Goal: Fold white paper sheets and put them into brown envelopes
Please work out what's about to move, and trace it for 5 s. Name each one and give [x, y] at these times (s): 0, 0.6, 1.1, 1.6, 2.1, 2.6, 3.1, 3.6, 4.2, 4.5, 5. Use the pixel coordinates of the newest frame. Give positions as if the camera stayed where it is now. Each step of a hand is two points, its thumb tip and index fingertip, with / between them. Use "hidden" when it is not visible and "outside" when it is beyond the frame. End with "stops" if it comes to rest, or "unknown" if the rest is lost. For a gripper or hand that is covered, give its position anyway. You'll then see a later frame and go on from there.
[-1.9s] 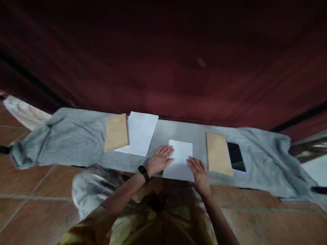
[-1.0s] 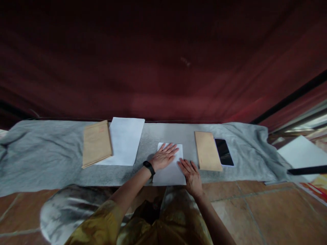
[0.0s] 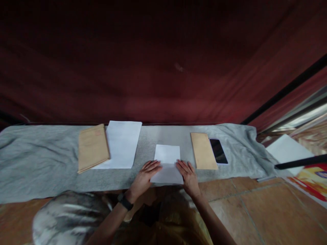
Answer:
folded white paper sheet: [167, 163] [160, 162] [162, 163] [163, 161] [162, 161] [161, 163] [161, 163] [161, 165] [162, 158] [163, 157] [162, 155]
left hand: [151, 178]/[164, 169] [139, 166]/[145, 163] [150, 168]/[151, 160] [149, 163]/[150, 157] [150, 164]/[151, 159] [151, 168]/[149, 165] [160, 181]/[156, 179] [145, 186]/[149, 173] [153, 165]/[152, 167] [152, 160]/[151, 163] [151, 156]/[149, 158]
right hand: [184, 176]/[176, 164] [169, 181]/[164, 166] [170, 170]/[165, 160] [166, 160]/[165, 151] [171, 154]/[173, 145] [172, 160]/[172, 151] [178, 178]/[169, 167] [178, 175]/[170, 171] [175, 166]/[173, 166] [175, 163]/[175, 164] [174, 157]/[174, 158]

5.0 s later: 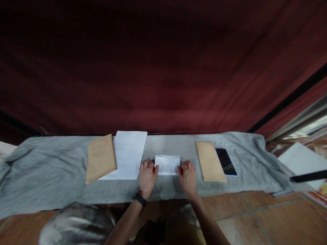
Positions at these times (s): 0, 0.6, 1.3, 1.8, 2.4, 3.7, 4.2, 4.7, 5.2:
left hand: [157, 166]/[155, 168] [157, 164]/[154, 164] [169, 170]/[169, 159] [167, 167]/[165, 157] [163, 166]/[162, 156] [169, 181]/[171, 170] [168, 180]/[169, 169] [171, 166]/[169, 157] [165, 163]/[162, 154]
right hand: [180, 167]/[180, 168] [179, 166]/[180, 166] [174, 170]/[174, 162] [172, 170]/[176, 160] [166, 169]/[168, 160] [173, 168]/[177, 158] [174, 168]/[177, 158] [175, 168]/[177, 158] [171, 176]/[175, 165]

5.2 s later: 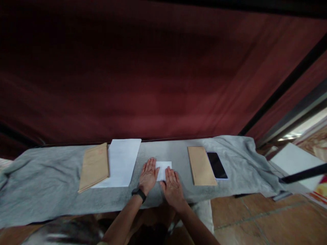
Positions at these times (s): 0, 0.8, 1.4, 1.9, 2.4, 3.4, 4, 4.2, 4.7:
left hand: [157, 169]/[155, 161] [156, 162]/[157, 163] [155, 183]/[160, 183] [162, 179]/[159, 168] [162, 177]/[156, 165] [166, 183]/[168, 173] [165, 189]/[166, 176] [164, 188]/[166, 175] [157, 181]/[158, 169]
right hand: [163, 182]/[166, 171] [171, 180]/[173, 169] [175, 175]/[172, 167] [165, 178]/[165, 167] [171, 176]/[175, 165] [168, 180]/[170, 168] [167, 182]/[168, 170] [162, 188]/[164, 175] [167, 192]/[170, 177]

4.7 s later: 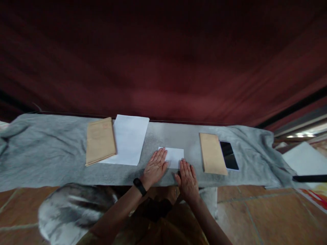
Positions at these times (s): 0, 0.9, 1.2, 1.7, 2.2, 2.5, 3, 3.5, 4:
left hand: [166, 163]/[167, 152] [178, 158]/[177, 147] [168, 157]/[165, 145] [166, 165]/[169, 154] [166, 164]/[163, 151] [165, 164]/[162, 151] [151, 162]/[148, 151] [176, 167]/[178, 156] [168, 162]/[168, 151]
right hand: [176, 175]/[180, 162] [176, 174]/[181, 162] [176, 174]/[181, 162] [169, 166]/[172, 155] [180, 156]/[179, 148] [179, 151]/[176, 151] [181, 163]/[175, 164] [179, 165]/[175, 158] [175, 162]/[177, 152]

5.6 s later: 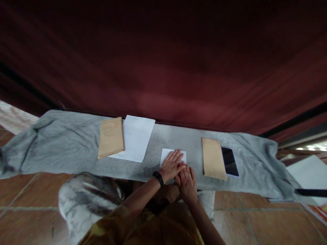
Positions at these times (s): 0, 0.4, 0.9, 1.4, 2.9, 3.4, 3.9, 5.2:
brown paper envelope: [111, 137] [111, 137] [111, 137] [111, 137] [110, 136] [106, 143] [145, 157] [153, 163]
left hand: [184, 167]/[183, 155] [176, 167]/[176, 155] [172, 166]/[175, 154] [169, 164]/[172, 153] [108, 147]/[96, 144] [105, 151]/[103, 150] [154, 168]/[152, 166] [159, 177]/[164, 154]
right hand: [178, 178]/[177, 167] [178, 177]/[179, 165] [171, 165]/[172, 155] [172, 163]/[174, 153] [170, 167]/[173, 157] [170, 167]/[173, 157] [167, 166]/[166, 157] [173, 168]/[170, 165]

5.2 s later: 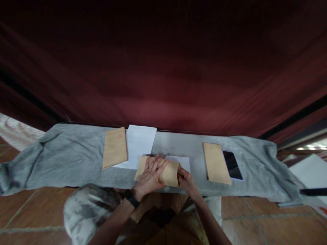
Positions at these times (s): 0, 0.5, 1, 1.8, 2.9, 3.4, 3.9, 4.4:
folded white paper sheet: [179, 164] [179, 164] [179, 164] [179, 164] [178, 169] [183, 165] [188, 163] [188, 169]
brown paper envelope: [158, 171] [157, 171] [158, 173] [159, 175] [152, 181] [153, 178] [154, 174] [154, 175]
left hand: [164, 184]/[167, 161] [165, 184]/[169, 161] [166, 187]/[172, 165] [160, 185]/[166, 164] [147, 191]/[157, 170] [151, 188]/[154, 165] [157, 183]/[156, 161] [156, 184]/[157, 162]
right hand: [177, 174]/[174, 172] [179, 176]/[176, 171] [172, 174]/[171, 169] [177, 170]/[173, 171] [169, 162]/[164, 163] [186, 154]/[188, 155] [200, 166]/[199, 166] [198, 169]/[195, 171]

